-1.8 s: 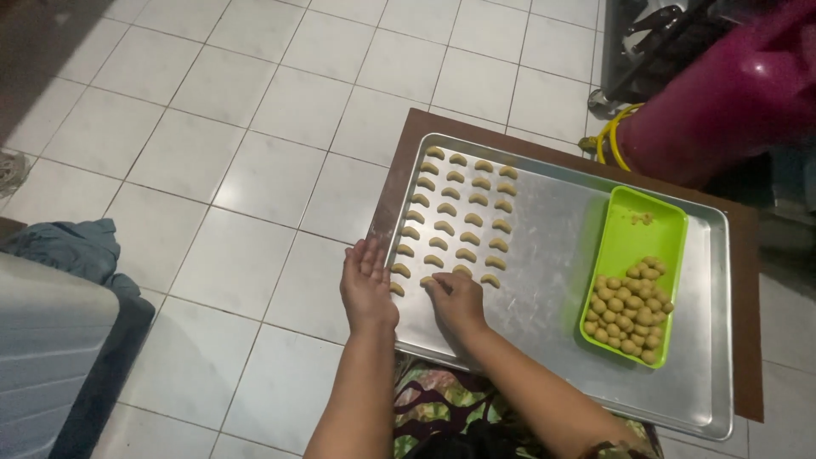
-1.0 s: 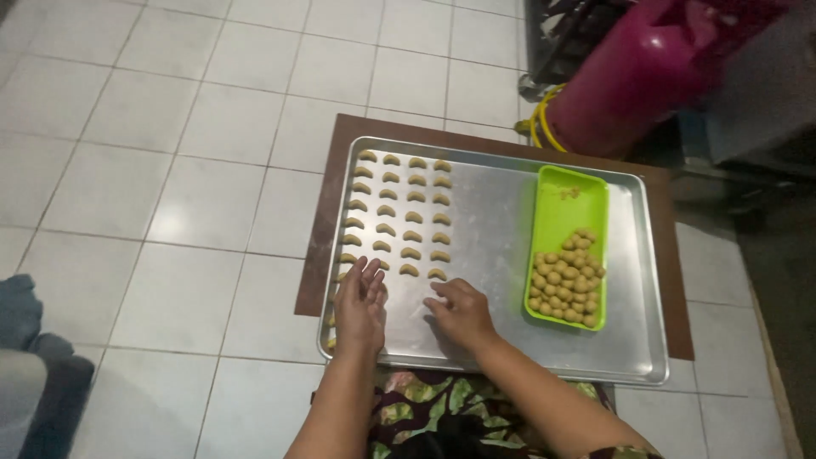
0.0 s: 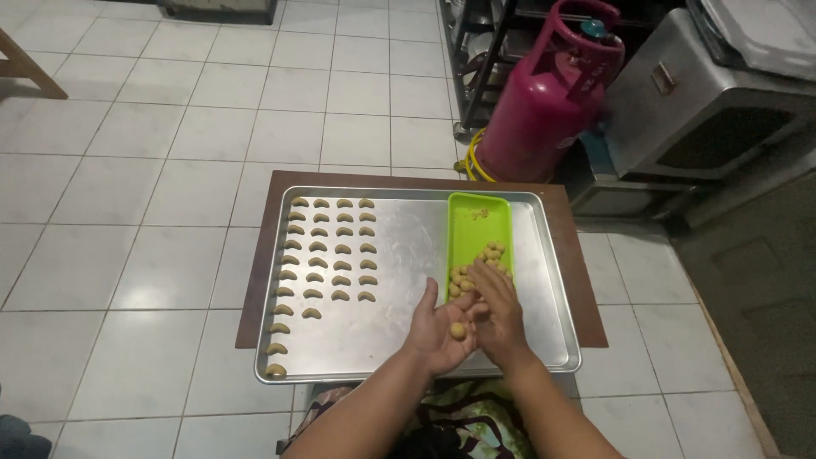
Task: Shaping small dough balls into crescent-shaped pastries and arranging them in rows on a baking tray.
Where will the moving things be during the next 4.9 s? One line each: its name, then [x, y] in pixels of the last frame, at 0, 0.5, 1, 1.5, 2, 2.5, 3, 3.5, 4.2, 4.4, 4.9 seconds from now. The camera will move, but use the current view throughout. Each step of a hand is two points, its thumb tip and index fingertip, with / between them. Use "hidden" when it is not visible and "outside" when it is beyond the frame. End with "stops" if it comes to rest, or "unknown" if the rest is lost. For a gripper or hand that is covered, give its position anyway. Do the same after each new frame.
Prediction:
small dough piece: [458, 330] hidden hidden hidden hidden hidden hidden [429, 363] hidden hidden hidden
left hand: [423, 277]/[481, 290] [401, 291]/[461, 290] [408, 299]/[466, 268] [393, 304]/[460, 296] [409, 311]/[440, 285] [392, 309]/[465, 334] [400, 307]/[446, 291] [386, 306]/[453, 306] [381, 302]/[460, 315] [389, 297]/[433, 292] [383, 291]/[465, 283]
right hand: [469, 312]/[470, 268] [419, 383]/[440, 312] [424, 351]/[456, 287] [425, 363]/[459, 292] [397, 381]/[417, 303] [429, 362]/[453, 292] [399, 370]/[417, 308] [418, 366]/[439, 301] [417, 336]/[445, 284] [383, 392]/[403, 312] [429, 330]/[456, 265]

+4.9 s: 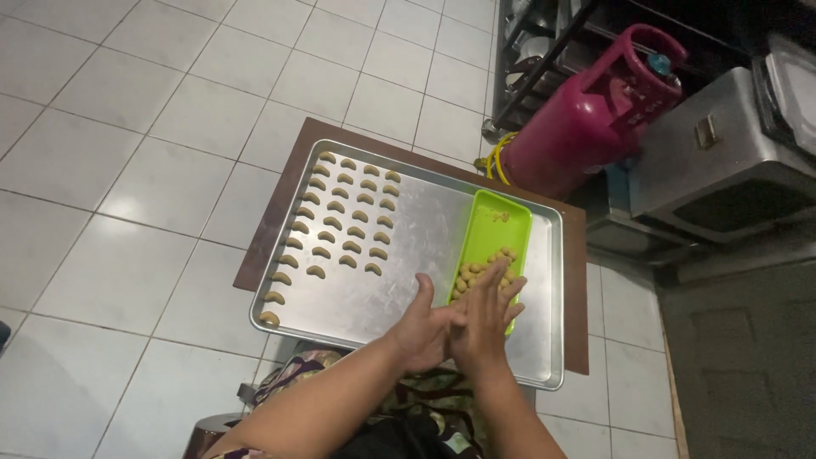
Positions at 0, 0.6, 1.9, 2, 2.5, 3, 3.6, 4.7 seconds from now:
small dough piece: hidden hidden [430, 290] [431, 289] [399, 286] [317, 284] [285, 279] [314, 286]
left hand: [416, 271]/[497, 285] [425, 257]/[487, 260] [388, 251]/[449, 263] [386, 252]/[442, 256] [401, 259]/[411, 241] [251, 242]/[273, 235] [251, 239]/[256, 234] [426, 255]/[419, 255]
right hand: [460, 321]/[494, 264] [437, 333]/[463, 271] [468, 285]/[470, 249] [428, 305]/[441, 277] [409, 301]/[406, 289] [330, 294]/[334, 287] [298, 296]/[308, 281] [472, 278]/[470, 275]

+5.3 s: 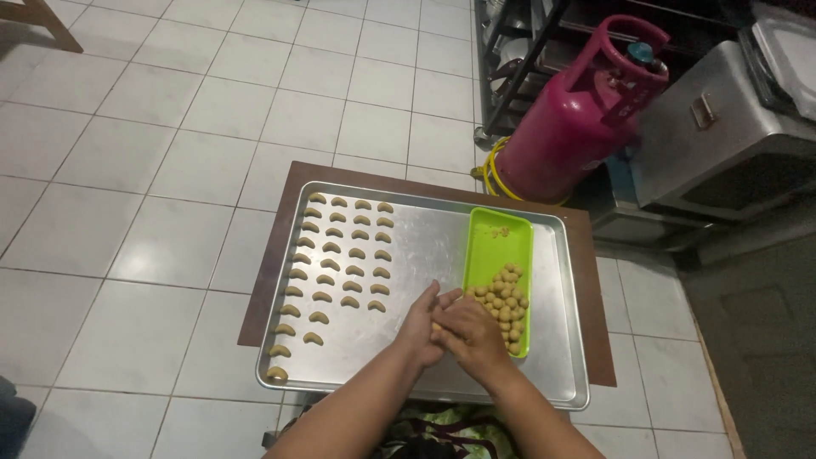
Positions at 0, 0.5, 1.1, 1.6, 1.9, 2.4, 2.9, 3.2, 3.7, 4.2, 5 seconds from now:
small dough piece: [436, 328] hidden hidden hidden hidden hidden hidden hidden hidden hidden [383, 341]
left hand: [434, 286]/[462, 292] [406, 297]/[475, 302] [404, 298]/[471, 300] [397, 299]/[446, 288] [398, 300]/[472, 307] [386, 300]/[453, 296] [394, 302]/[457, 301] [389, 304]/[454, 300] [390, 302]/[452, 287] [377, 305]/[436, 295] [341, 310]/[374, 286]
right hand: [435, 337]/[432, 319] [433, 333]/[461, 270] [434, 326]/[464, 269] [397, 386]/[426, 305] [422, 334]/[457, 276] [401, 377]/[431, 315] [438, 330]/[470, 277] [437, 337]/[459, 285] [407, 375]/[427, 301] [418, 326]/[446, 270] [378, 355]/[375, 339]

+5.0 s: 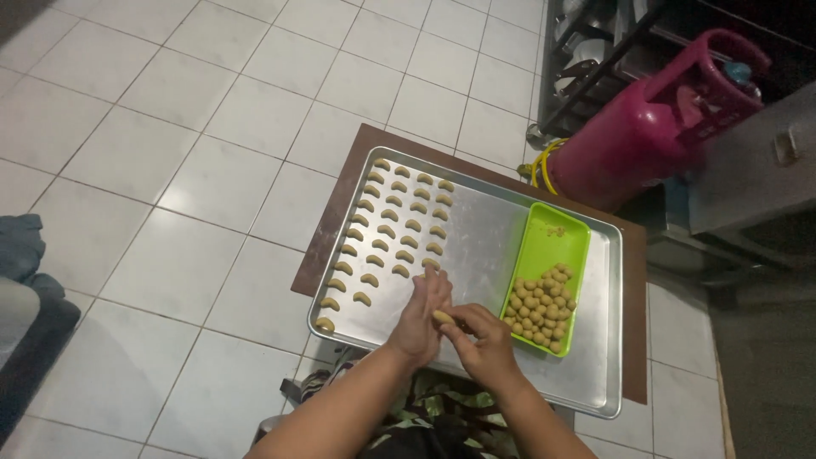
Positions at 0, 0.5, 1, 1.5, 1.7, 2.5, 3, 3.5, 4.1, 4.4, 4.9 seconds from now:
small dough piece: [442, 316] [388, 307] [356, 316] [364, 320] stops
left hand: [411, 278]/[436, 262] [319, 265]/[334, 248] [271, 247]/[299, 237] [316, 255]/[333, 245] [374, 264]/[379, 256] [492, 275]/[513, 292] [487, 362]/[513, 276] [442, 287]/[500, 297] [441, 284]/[513, 288] [452, 294]/[497, 298] [452, 290]/[508, 302]
right hand: [443, 328]/[442, 312] [387, 309]/[391, 302] [353, 323]/[360, 313] [400, 321]/[404, 312] [515, 294]/[518, 285] [502, 321]/[501, 310] [479, 338]/[511, 285] [479, 323]/[514, 279] [454, 351]/[490, 302] [452, 392]/[487, 309] [501, 333]/[527, 282]

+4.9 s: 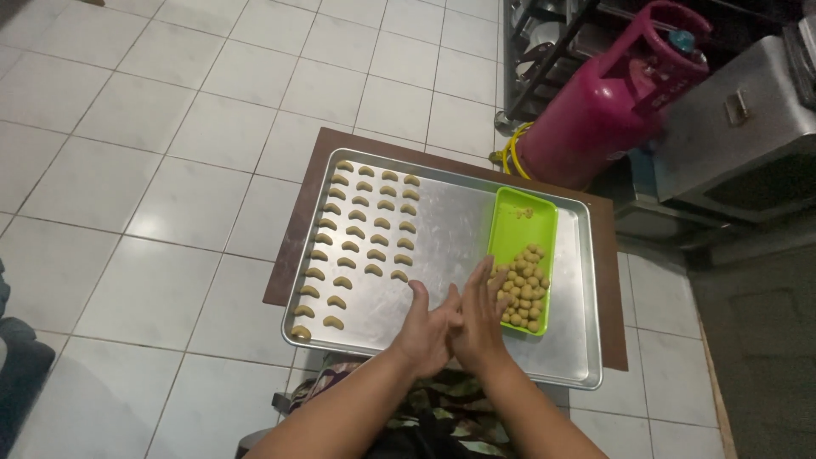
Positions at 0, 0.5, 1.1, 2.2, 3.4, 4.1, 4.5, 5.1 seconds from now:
small dough piece: hidden hidden hidden hidden [433, 321] [386, 326] [362, 291] [367, 292]
left hand: [405, 281]/[466, 286] [418, 286]/[461, 268] [412, 284]/[468, 289] [407, 288]/[458, 280] [378, 280]/[437, 278] [361, 288]/[377, 278] [271, 261]/[293, 252] [285, 260]/[305, 251]
right hand: [455, 317]/[480, 264] [418, 331]/[437, 280] [452, 316]/[481, 263] [448, 327]/[468, 270] [433, 347]/[441, 307] [384, 330]/[383, 325] [357, 295]/[365, 284] [385, 305]/[390, 289]

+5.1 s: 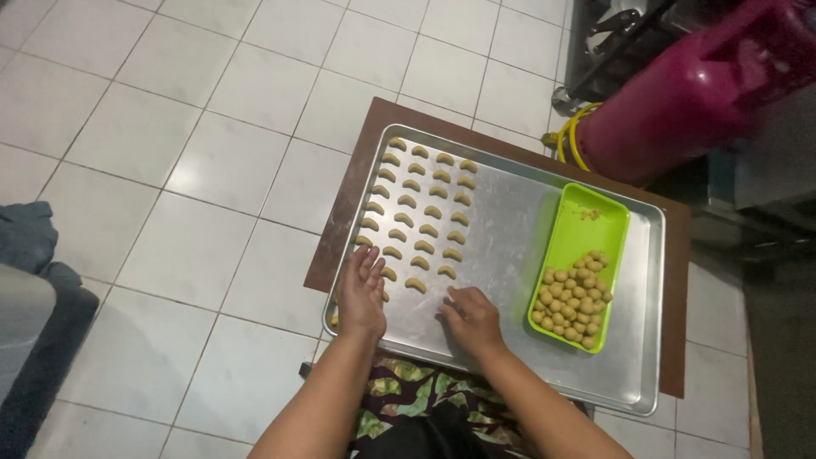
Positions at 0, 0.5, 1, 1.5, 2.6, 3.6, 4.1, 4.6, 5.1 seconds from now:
left hand: [347, 253]/[363, 242] [470, 291]/[474, 281] [513, 279]/[542, 287] [482, 297]/[544, 298] [465, 301]/[520, 295] [464, 304]/[517, 299] [465, 306]/[522, 306] [464, 303]/[525, 294] [465, 310]/[517, 310]
right hand: [441, 306]/[447, 289] [587, 285]/[595, 263] [513, 341]/[517, 315] [509, 345]/[534, 276] [472, 388]/[509, 313] [474, 401]/[509, 319] [507, 328]/[541, 287] [486, 388]/[510, 310] [514, 346]/[540, 286]

